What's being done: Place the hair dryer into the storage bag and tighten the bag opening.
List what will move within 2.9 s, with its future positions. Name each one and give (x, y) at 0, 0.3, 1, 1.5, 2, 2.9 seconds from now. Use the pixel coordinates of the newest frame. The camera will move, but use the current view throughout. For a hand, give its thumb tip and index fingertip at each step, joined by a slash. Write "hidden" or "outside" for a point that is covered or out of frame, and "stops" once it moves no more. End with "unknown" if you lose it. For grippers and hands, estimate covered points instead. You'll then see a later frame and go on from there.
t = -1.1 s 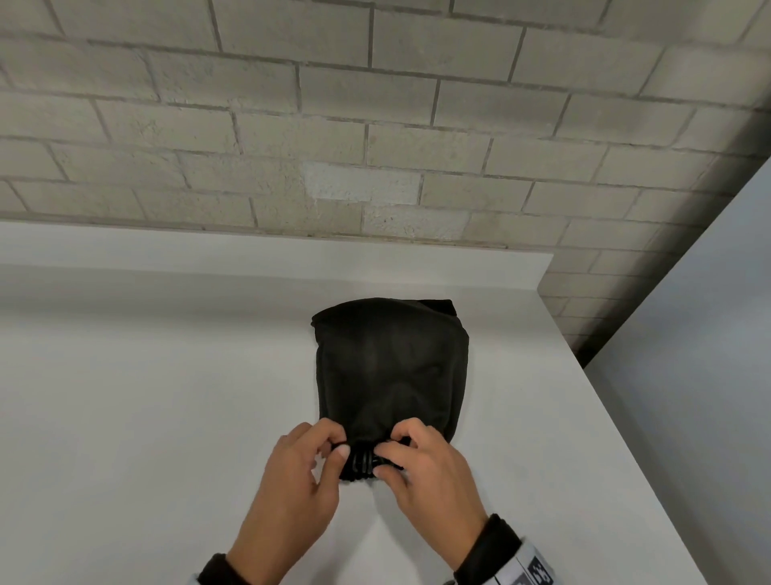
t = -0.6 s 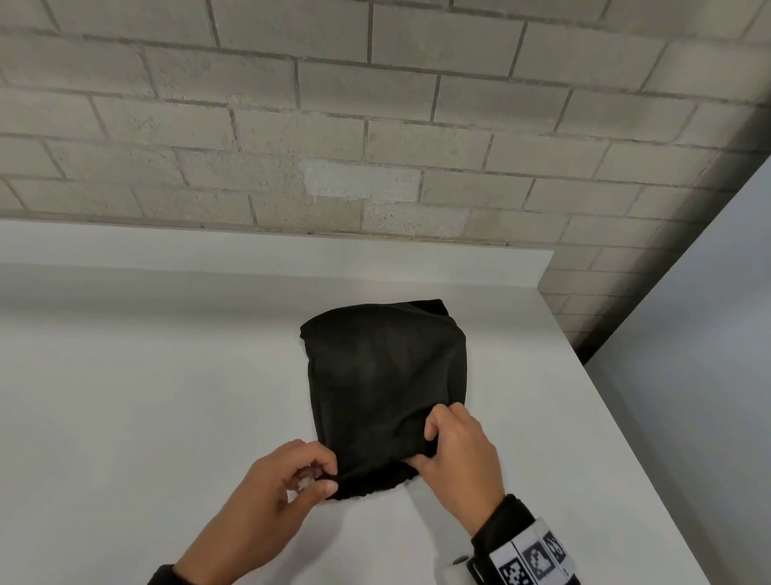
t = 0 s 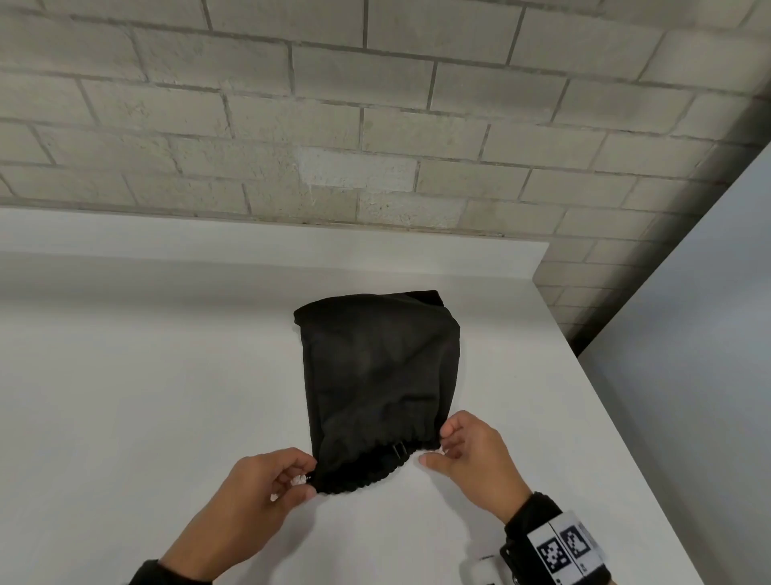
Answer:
black drawstring storage bag: (377, 384) (378, 381) (381, 379) (384, 380) (384, 377) (285, 303)
left hand: (314, 491)/(320, 477) (308, 479)/(318, 475) (244, 452)/(259, 453) (339, 382)/(341, 384) (364, 373)/(339, 369) (272, 298)/(259, 285)
right hand: (420, 459)/(439, 445) (441, 454)/(453, 462) (534, 474)/(530, 477) (439, 378)/(440, 395) (418, 342)/(420, 366) (279, 301)/(299, 294)

